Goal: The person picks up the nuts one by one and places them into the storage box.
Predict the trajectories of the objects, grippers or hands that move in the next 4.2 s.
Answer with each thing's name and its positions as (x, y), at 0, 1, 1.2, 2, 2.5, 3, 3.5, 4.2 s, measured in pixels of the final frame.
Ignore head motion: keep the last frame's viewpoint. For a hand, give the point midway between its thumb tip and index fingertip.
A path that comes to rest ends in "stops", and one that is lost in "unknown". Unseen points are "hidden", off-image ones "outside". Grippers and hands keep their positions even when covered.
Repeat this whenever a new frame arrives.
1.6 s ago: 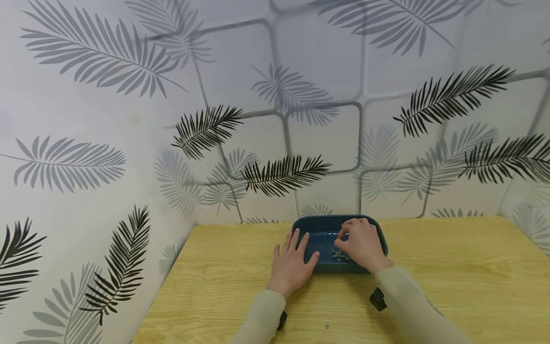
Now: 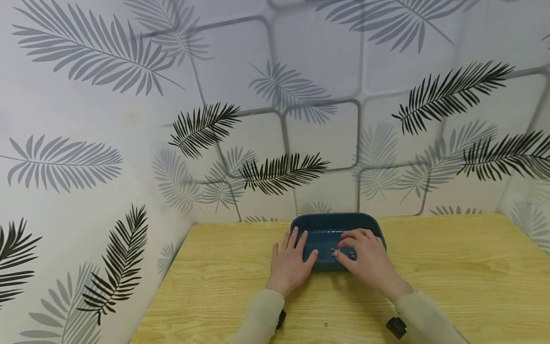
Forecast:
right hand: (333, 245) (328, 271) (327, 279) (323, 301) (325, 314) stops

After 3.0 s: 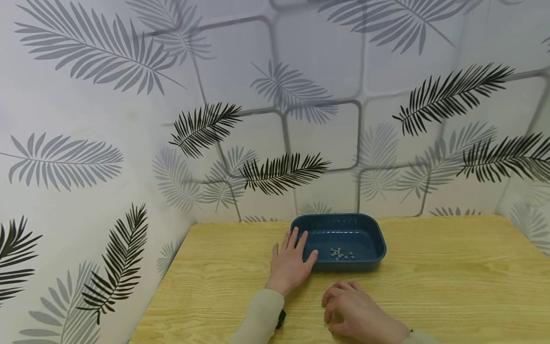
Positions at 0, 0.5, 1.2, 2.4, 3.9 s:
small metal nut: (326, 325) (325, 325) (325, 325) (333, 298) (341, 249)
right hand: (323, 315) (321, 315) (322, 316) (330, 288) (338, 243)

